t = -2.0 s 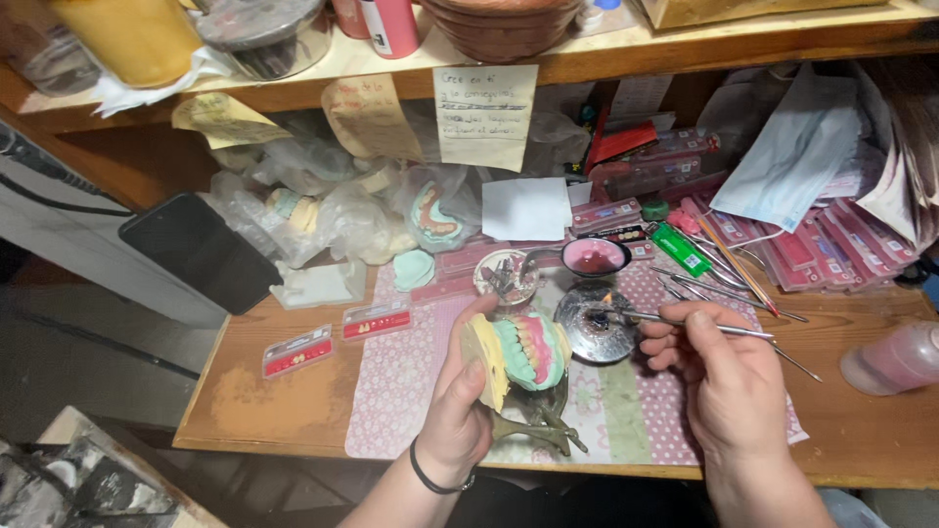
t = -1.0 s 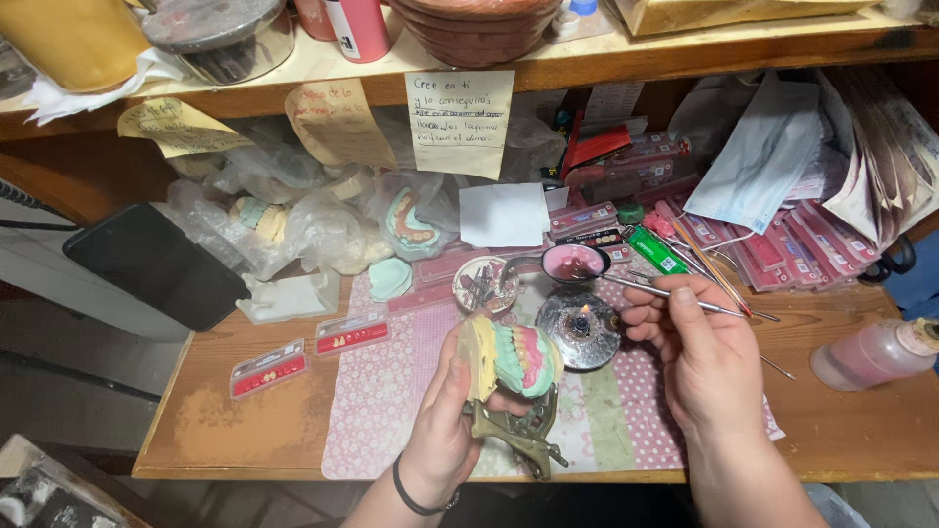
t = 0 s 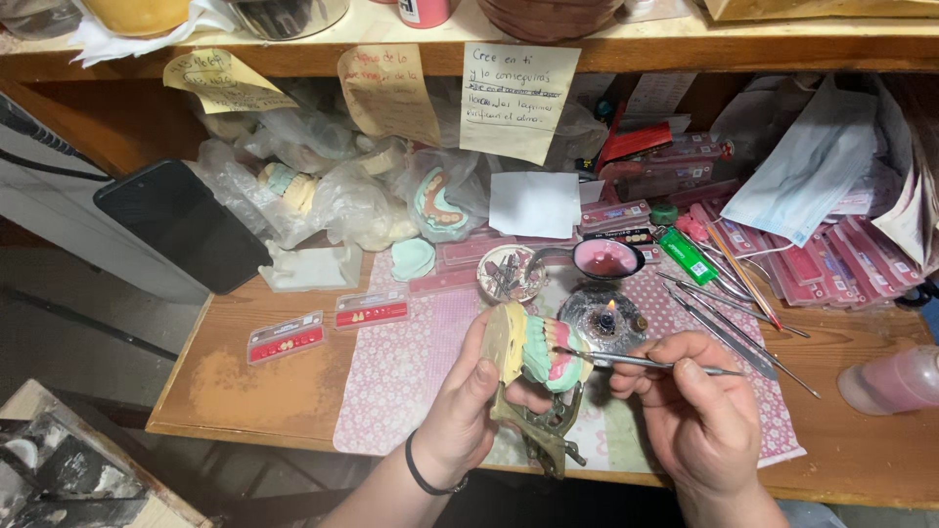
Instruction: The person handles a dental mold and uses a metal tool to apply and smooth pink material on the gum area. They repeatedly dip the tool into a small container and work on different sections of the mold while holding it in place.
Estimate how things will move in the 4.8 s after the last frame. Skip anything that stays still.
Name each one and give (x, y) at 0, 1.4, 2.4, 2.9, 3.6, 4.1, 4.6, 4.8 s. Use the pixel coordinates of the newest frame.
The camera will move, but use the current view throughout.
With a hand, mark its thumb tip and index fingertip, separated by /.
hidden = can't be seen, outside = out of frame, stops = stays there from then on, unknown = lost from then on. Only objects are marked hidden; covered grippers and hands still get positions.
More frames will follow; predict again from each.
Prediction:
metal wax spatula: (653, 364) (690, 336) (694, 338) (664, 385) (662, 369) (662, 367) (705, 304) (694, 295)
left hand: (488, 365)/(509, 308) (511, 402)/(512, 302) (517, 399)/(516, 300) (517, 404)/(514, 304) (509, 394)/(518, 304) (504, 395)/(518, 310) stops
right hand: (685, 368)/(657, 357) (704, 326)/(687, 327) (708, 329)/(690, 331) (690, 394)/(663, 382) (689, 372)/(659, 362) (692, 367)/(663, 360) (725, 300)/(685, 291) (708, 286)/(677, 281)

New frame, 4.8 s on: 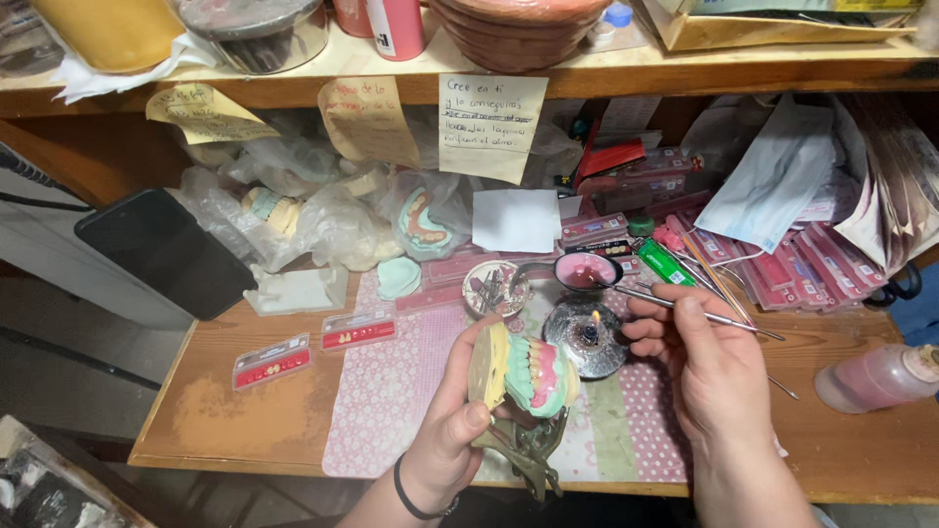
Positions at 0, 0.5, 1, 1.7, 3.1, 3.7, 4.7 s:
metal wax spatula: (672, 304) (652, 357) (637, 382) (640, 397) (636, 371) (675, 344) (657, 402)
lower green dental mold with yellow base and metal frame: (500, 367) (501, 372) (501, 372) (498, 372) (498, 379) (504, 380) (513, 391)
left hand: (486, 410)/(500, 318) (482, 415)/(500, 321) (484, 416)/(503, 321) (481, 414)/(501, 323) (477, 425)/(501, 325) (496, 437)/(502, 323) (511, 451)/(502, 324)
right hand: (683, 295)/(655, 291) (686, 354)/(649, 350) (664, 386)/(633, 374) (664, 402)/(633, 392) (669, 371)/(632, 362) (689, 334)/(662, 336) (685, 414)/(655, 399)

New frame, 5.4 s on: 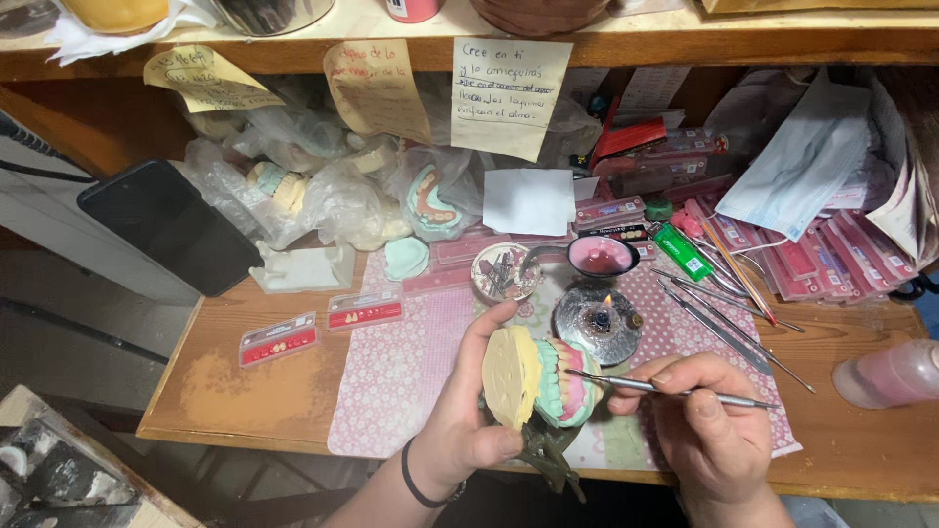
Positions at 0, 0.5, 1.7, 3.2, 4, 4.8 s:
metal wax spatula: (669, 389) (715, 308) (659, 376) (656, 372) (666, 372) (684, 364)
left hand: (517, 438)/(515, 305) (510, 431)/(516, 306) (501, 428)/(517, 309) stops
right hand: (694, 401)/(662, 387) (730, 299)/(693, 293) (690, 387)/(653, 368) (686, 376)/(645, 356) (693, 377)/(655, 359) (700, 373)/(663, 347)

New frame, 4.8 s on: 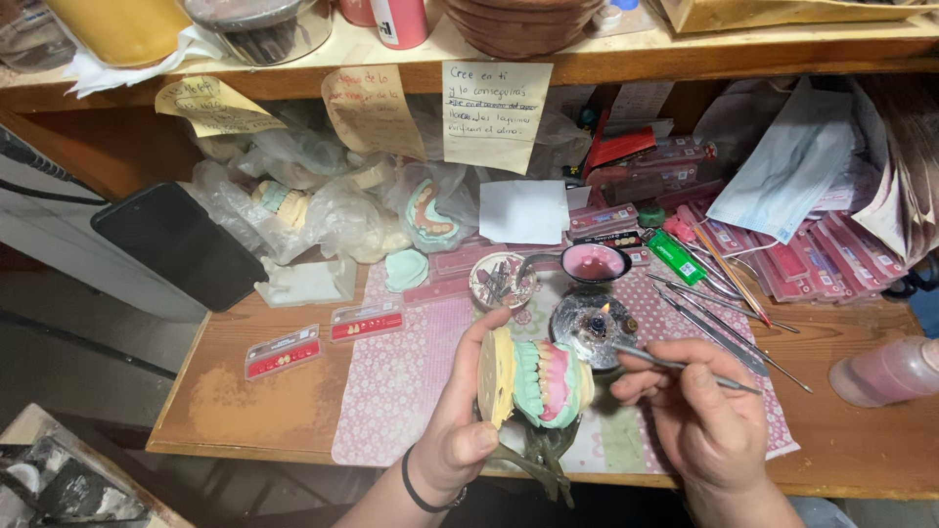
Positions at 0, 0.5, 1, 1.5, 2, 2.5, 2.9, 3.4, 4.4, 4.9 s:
metal wax spatula: (675, 365) (692, 303) (693, 305) (650, 366) (658, 378) (651, 375) (655, 381) (676, 356) (682, 354) (560, 393)
upper dental mold with pink wax gums and metal hinge arm: (562, 383) (560, 375) (559, 371) (562, 381) (559, 376) (560, 377) (555, 369) (553, 366) (506, 346) (480, 371)
lower green dental mold with yellow base and metal frame: (508, 378) (509, 374) (506, 374) (508, 380) (504, 378) (504, 378) (501, 370) (499, 366) (483, 393) (487, 427)
left hand: (495, 433)/(511, 310) (500, 429)/(508, 307) (503, 430)/(506, 307) (497, 443)/(507, 308) (496, 439)/(506, 304) (496, 436)/(506, 308) (490, 427)/(501, 304) (491, 421)/(499, 303) (523, 457)/(447, 302) (505, 435)/(430, 380)
right hand: (691, 373)/(655, 349) (710, 295)/(676, 292) (719, 298)/(678, 292) (682, 373)/(642, 356) (690, 386)/(646, 369) (683, 385)/(640, 363) (683, 391)/(642, 372) (696, 362)/(664, 341) (684, 350)/(648, 333) (511, 456)/(553, 411)

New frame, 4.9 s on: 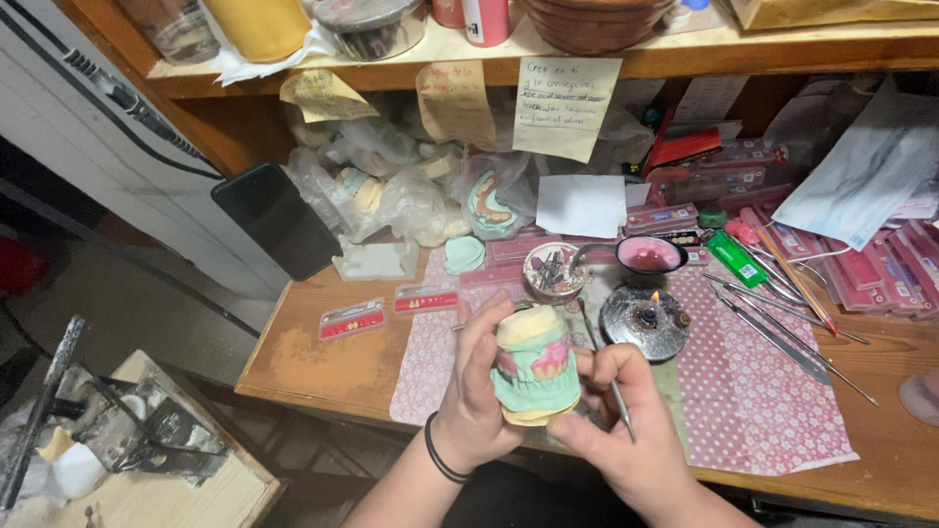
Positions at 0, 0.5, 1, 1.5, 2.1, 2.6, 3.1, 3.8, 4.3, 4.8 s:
metal wax spatula: (607, 373) (605, 366) (600, 372) (590, 377) (577, 378) (583, 349) (567, 348) (491, 314) (428, 310) (511, 376)
upper dental mold with pink wax gums and metal hinge arm: (533, 343) (533, 346) (526, 356) (512, 359) (463, 291) (480, 352) (477, 386) (214, 390) (221, 406) (394, 386)
lower green dental mold with yellow base and metal frame: (536, 395) (538, 393) (537, 402) (533, 418) (526, 416) (540, 460) (554, 458) (447, 390) (366, 364) (356, 370)
left hand: (552, 405)/(489, 340) (545, 401)/(521, 316) (475, 403)/(512, 325) (509, 361)/(522, 326) (488, 313)/(464, 263) (509, 380)/(473, 312) (512, 405)/(469, 349) (247, 391)/(235, 359) (265, 420)/(229, 380) (450, 408)/(368, 367)
right hand: (556, 424)/(600, 389) (549, 419)/(601, 381) (551, 425)/(596, 386) (546, 440)/(589, 395) (532, 454)/(570, 403) (567, 365)/(576, 362) (559, 352)/(558, 358) (472, 319)/(481, 311) (386, 332)/(414, 330) (466, 389)/(498, 383)

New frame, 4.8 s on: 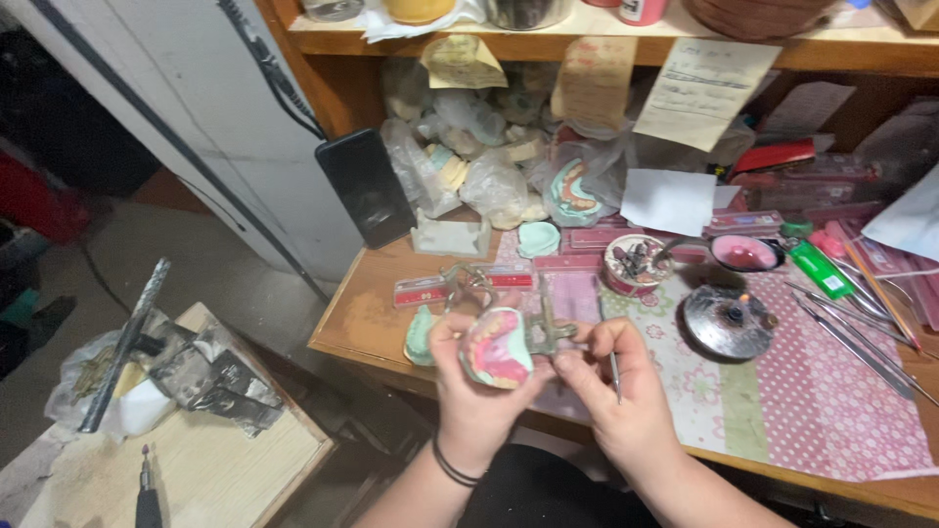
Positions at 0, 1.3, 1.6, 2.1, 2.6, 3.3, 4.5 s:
metal wax spatula: (612, 352) (828, 330) (847, 337) (836, 339) (843, 341) (803, 401) (740, 443)
upper dental mold with pink wax gums and metal hinge arm: (496, 349) (629, 367) (654, 332) (652, 344) (651, 353) (649, 363) (645, 365)
left hand: (554, 375)/(479, 327) (662, 421)/(634, 337) (679, 372)/(654, 302) (682, 380)/(662, 306) (675, 386)/(664, 309) (651, 404)/(669, 327) (647, 399)/(655, 336)
right hand: (563, 360)/(597, 358) (836, 320)/(804, 316) (855, 330)/(824, 324) (862, 328)/(815, 327) (864, 328)/(817, 327) (775, 390)/(762, 367) (728, 442)/(746, 450)

